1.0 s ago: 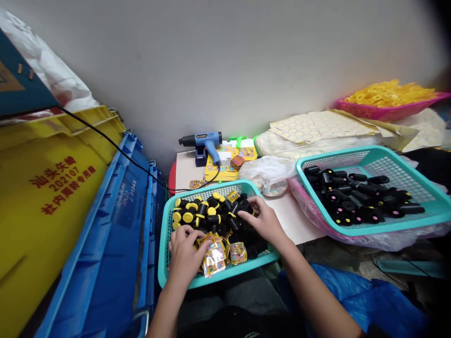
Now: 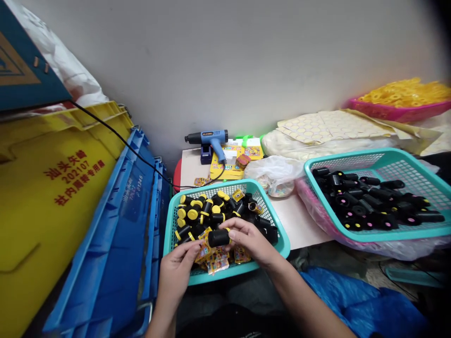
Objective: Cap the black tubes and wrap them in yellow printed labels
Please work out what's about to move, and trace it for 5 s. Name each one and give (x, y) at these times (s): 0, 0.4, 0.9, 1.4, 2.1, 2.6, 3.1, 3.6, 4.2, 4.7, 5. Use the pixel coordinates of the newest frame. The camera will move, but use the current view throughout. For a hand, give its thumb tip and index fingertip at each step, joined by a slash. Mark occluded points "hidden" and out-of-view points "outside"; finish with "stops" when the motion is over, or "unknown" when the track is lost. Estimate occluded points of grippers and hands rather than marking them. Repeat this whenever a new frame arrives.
black tube with yellow cap: (219, 238) (220, 243) (218, 243) (220, 247) (211, 255) (234, 243) (258, 213) stops
yellow printed label sleeve: (204, 250) (203, 251) (202, 246) (207, 250) (207, 255) (230, 242) (257, 213) stops
black tube with yellow cap: hidden hidden hidden hidden hidden hidden hidden (228, 224) (221, 230) (215, 241) (205, 249)
yellow printed label sleeve: hidden hidden hidden hidden hidden hidden hidden (204, 243) (204, 249) (202, 251) (200, 252)
left hand: (199, 245)/(202, 244) (199, 241)/(205, 242) (200, 241)/(206, 237) (203, 242)/(210, 239) (216, 258)/(214, 246) (215, 247)/(210, 228) (205, 240)/(204, 229) (200, 241)/(195, 244) (201, 246)/(202, 245) (202, 246)/(205, 243) (208, 252)/(207, 242)
right hand: (228, 234)/(221, 230) (229, 241)/(221, 235) (225, 247)/(219, 236) (225, 237)/(226, 244) (220, 245)/(209, 234) (242, 253)/(238, 234) (218, 223)/(219, 214) (227, 224)/(224, 216) (226, 229)/(221, 222) (217, 241)/(216, 233) (214, 248)/(207, 237)

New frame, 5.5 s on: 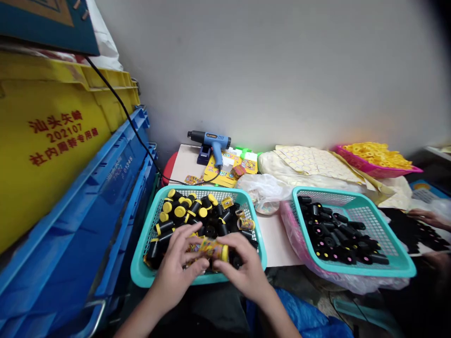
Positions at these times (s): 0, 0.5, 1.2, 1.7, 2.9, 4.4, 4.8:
black tube with yellow cap: (214, 251) (249, 234) stops
yellow printed label sleeve: (210, 250) (249, 234) stops
black tube with yellow cap: hidden hidden (216, 230) (210, 243) (200, 248) (240, 203) (240, 203)
yellow printed label sleeve: hidden hidden (188, 249) (191, 244) (192, 248) (238, 202) (238, 202)
left hand: (199, 251)/(199, 233) (193, 245)/(195, 231) (185, 242)/(178, 224) (188, 245)/(187, 237) (202, 257)/(200, 243) (190, 239)/(195, 239) (179, 236)/(174, 220)
right hand: (223, 259)/(222, 238) (207, 225)/(205, 213) (203, 226)/(203, 229) (205, 234)/(208, 242) (218, 235)/(204, 230) (194, 209)/(180, 204) (204, 220)/(197, 222)

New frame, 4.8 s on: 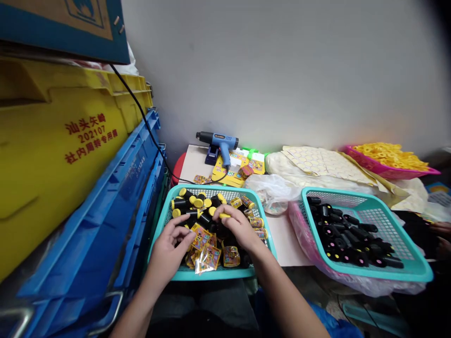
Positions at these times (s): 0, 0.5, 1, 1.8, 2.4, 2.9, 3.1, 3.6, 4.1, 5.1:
black tube with yellow cap: (221, 223) (219, 231) (216, 234) (213, 236) (209, 243) (208, 251) (212, 253) (232, 245) hidden hidden
yellow printed label sleeve: (199, 237) (202, 235) (200, 240) (203, 237) (196, 242) (204, 251) (208, 253) (229, 247) hidden hidden
left hand: (194, 231)/(188, 217) (200, 234)/(198, 229) (198, 236)/(202, 231) (203, 236)/(202, 238) (209, 248)/(205, 236) (217, 258)/(215, 242) (220, 260)/(219, 243) (236, 256)/(232, 231) (226, 242)/(229, 237) (242, 195)/(240, 192)
right hand: (218, 217)/(211, 219) (220, 227)/(214, 225) (224, 233)/(219, 224) (217, 241)/(217, 230) (212, 256)/(214, 238) (219, 246)/(211, 234) (224, 251)/(214, 232) (242, 249)/(236, 224) (255, 203)/(256, 197) (276, 222)/(278, 213)

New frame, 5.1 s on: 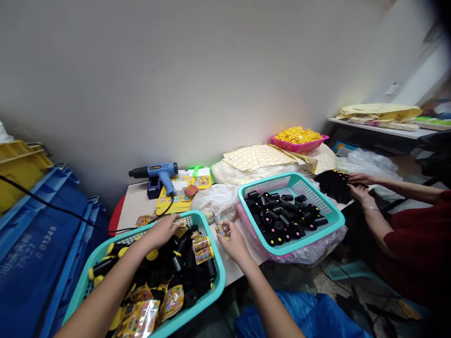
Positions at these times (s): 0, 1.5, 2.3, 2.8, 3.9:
teal basket of black tubes with dots: (290, 212) (284, 217) (272, 226) stops
left hand: (179, 224)/(181, 220) (183, 225)/(175, 236) (223, 202)/(222, 192) (128, 294)/(137, 289) (100, 307)/(103, 298)
right hand: (220, 236)/(221, 224) (263, 264)/(260, 257) (247, 270)/(240, 264) (199, 261)/(192, 238) (176, 251)/(163, 254)

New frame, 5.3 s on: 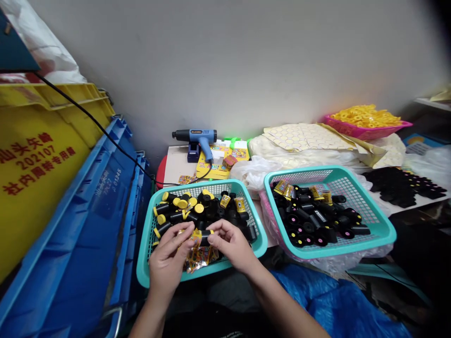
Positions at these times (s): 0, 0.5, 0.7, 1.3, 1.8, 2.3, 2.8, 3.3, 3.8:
black tube with yellow cap: (204, 238) (200, 250) (216, 249) (311, 206) stops
yellow printed label sleeve: (195, 238) (196, 251) (212, 251) (310, 205) stops
black tube with yellow cap: hidden hidden hidden hidden hidden (243, 219) (222, 239) (224, 229) (214, 239)
yellow printed label sleeve: hidden hidden hidden hidden hidden (197, 252) (203, 246) (194, 244) (195, 242)
left hand: (190, 239)/(192, 227) (207, 252)/(206, 241) (219, 255)/(223, 242) (180, 236)/(182, 229) (185, 236)/(187, 229) (193, 244)/(190, 250) (200, 241)/(189, 216) (191, 237)/(188, 237) (192, 235)/(194, 235)
right hand: (208, 237)/(208, 233) (211, 244)/(199, 232) (220, 252)/(214, 233) (202, 210)/(201, 204) (210, 205)/(209, 200) (244, 216)/(237, 211) (208, 237)/(208, 241) (225, 232)/(221, 218) (218, 234)/(215, 233)

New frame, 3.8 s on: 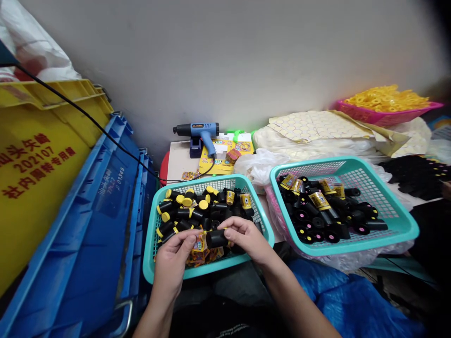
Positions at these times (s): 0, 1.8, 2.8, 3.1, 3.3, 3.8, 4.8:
teal basket of yellow-capped tubes: (207, 225) (207, 225) (207, 225) (208, 226) (205, 225) (198, 228) (194, 227)
plain black tube: hidden hidden (230, 202) (264, 219) (262, 229) (266, 243) (276, 252)
left hand: (195, 234)/(197, 233) (212, 251)/(215, 235) (167, 239)/(171, 235) (158, 233)/(154, 227) (155, 234)/(151, 234) (149, 233)/(147, 232) (189, 240)/(190, 248)

